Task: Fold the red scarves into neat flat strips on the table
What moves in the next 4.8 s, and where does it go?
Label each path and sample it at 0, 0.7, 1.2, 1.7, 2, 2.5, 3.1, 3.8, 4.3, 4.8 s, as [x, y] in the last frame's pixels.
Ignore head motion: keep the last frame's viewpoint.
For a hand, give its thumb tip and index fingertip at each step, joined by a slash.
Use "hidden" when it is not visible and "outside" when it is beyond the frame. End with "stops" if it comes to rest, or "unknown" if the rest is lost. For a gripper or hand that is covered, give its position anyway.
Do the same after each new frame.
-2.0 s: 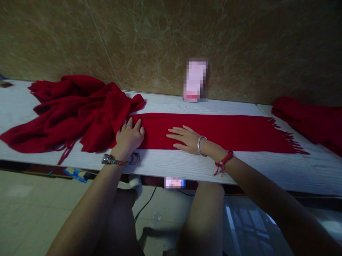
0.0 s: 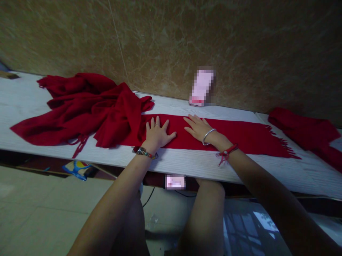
left hand: [175, 132]/[166, 121] [175, 133]/[167, 121] [168, 123]/[161, 117] [171, 124]/[164, 116] stops
right hand: [184, 129]/[183, 119] [176, 126]/[174, 119] unknown

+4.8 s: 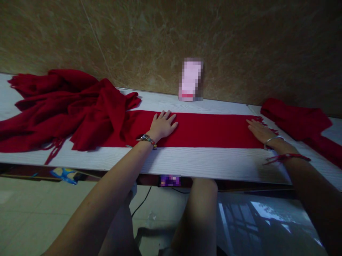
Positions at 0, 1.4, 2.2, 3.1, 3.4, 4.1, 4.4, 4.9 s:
red fringed scarf: [174, 132] [176, 131] [177, 130] [179, 131] [182, 130] [187, 131] [189, 131] [193, 129]
left hand: [177, 123]/[175, 116] [175, 122]/[174, 115] [175, 122]/[172, 115] [177, 123]/[178, 116] [181, 116]/[183, 112] [189, 115]/[191, 112] [191, 115]/[193, 113] [194, 111]/[195, 109]
right hand: [246, 126]/[240, 120] [188, 130]/[185, 121] [186, 134]/[182, 124] [186, 147]/[181, 139] [194, 144]/[186, 144] [203, 140]/[200, 145] [202, 142]/[200, 147] [206, 139]/[202, 141]

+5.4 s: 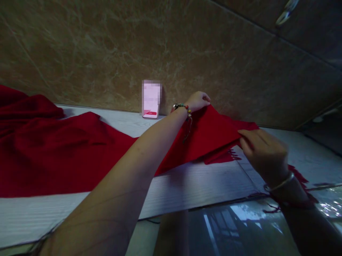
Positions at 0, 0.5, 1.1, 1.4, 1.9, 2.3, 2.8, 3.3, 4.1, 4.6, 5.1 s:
red fringed scarf: [200, 137] [190, 156] [155, 169] [150, 170] [144, 170] [128, 154] [117, 148] [117, 147] [126, 147] [127, 146] [118, 147]
left hand: [207, 104]/[210, 101] [212, 137]/[214, 134] [192, 143]/[196, 139] [192, 156]/[192, 146] [159, 150]/[160, 138] [100, 148]/[106, 136] [48, 132]/[67, 121] [169, 151]/[172, 140] [164, 136]/[170, 133] [173, 135]/[178, 138] [148, 126]/[149, 126]
right hand: [241, 137]/[234, 133] [235, 158]/[228, 156] [218, 171]/[205, 166] [216, 172]/[204, 169] [182, 159]/[180, 146] [182, 151]/[179, 141] [167, 145]/[167, 136] [190, 134]/[191, 130] [186, 136]/[180, 129] [187, 136]/[182, 131] [187, 137]/[183, 133]

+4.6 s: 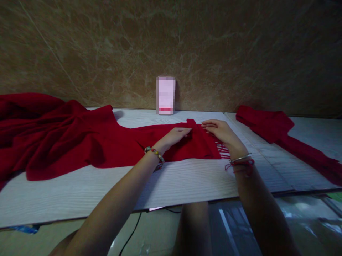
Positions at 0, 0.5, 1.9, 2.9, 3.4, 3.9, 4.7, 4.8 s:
red fringed scarf: [147, 142] [139, 143] [147, 143] [146, 144] [144, 144] stops
left hand: [190, 130]/[195, 132] [165, 122]/[167, 122] [203, 114]/[207, 117] [197, 145]/[195, 133] [199, 152]/[200, 141] [190, 155]/[193, 144] [188, 149]/[185, 136] [185, 143]/[182, 132]

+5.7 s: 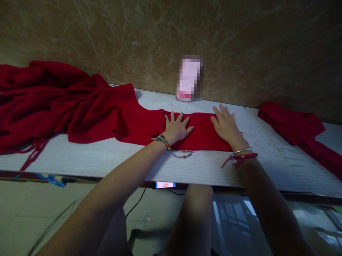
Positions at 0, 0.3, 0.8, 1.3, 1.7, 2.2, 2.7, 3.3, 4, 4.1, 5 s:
right hand: [211, 119]/[211, 110] [202, 124]/[198, 117] [226, 117]/[226, 112] [219, 122]/[218, 118] [208, 121]/[206, 113] [224, 122]/[225, 116] [214, 131]/[212, 123] [244, 126]/[240, 124] [240, 128]/[240, 121] [232, 126]/[230, 116] [205, 134]/[201, 125]

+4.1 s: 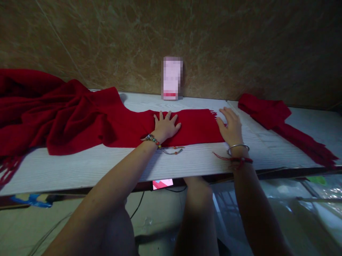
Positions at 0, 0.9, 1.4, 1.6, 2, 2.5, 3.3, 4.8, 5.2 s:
right hand: [217, 119]/[214, 110] [194, 130]/[189, 122] [208, 116]/[208, 108] [186, 117]/[185, 111] [194, 116]/[194, 111] [193, 114]/[189, 110] [192, 114]/[189, 111] [201, 111]/[197, 109] [203, 112]/[199, 109]

